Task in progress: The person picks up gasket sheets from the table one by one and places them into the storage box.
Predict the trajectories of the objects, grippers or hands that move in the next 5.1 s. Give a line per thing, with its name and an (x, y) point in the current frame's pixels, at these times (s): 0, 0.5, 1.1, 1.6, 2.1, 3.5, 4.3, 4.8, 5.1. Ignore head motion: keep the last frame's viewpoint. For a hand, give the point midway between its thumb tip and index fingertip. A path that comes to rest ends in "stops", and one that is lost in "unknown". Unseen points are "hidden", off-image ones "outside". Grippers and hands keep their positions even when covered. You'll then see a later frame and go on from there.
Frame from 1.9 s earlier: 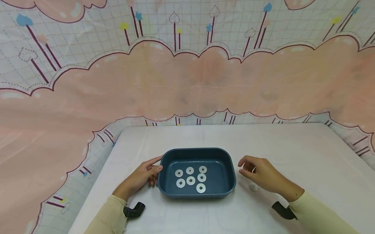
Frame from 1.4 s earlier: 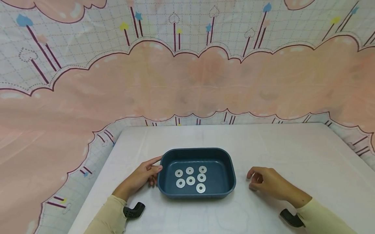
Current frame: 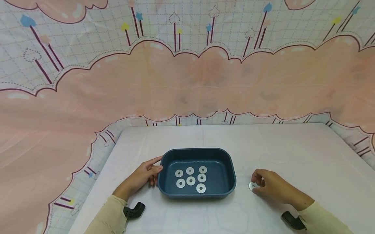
round silver metal gasket: (253, 186) (251, 187) (249, 184) (243, 172) (224, 156) (181, 161) (177, 174) (174, 178) (175, 177)
right hand: (248, 187) (246, 188) (245, 183) (239, 172) (222, 157) (177, 160) (171, 173) stops

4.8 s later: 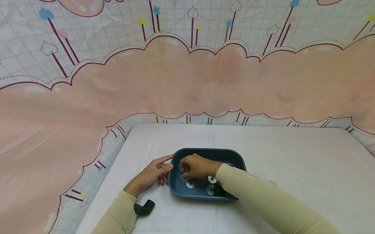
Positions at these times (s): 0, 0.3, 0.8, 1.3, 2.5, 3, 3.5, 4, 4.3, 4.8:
right hand: (179, 175) (179, 173) (192, 167) (216, 165) (259, 171) (267, 178) (268, 184) (268, 185) (268, 185) (264, 183)

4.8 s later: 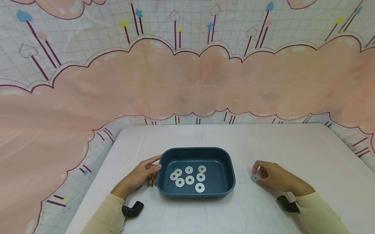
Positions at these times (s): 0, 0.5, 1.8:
round silver metal gasket: (255, 177) (252, 174) (202, 167)
right hand: (250, 178) (248, 175) (199, 165)

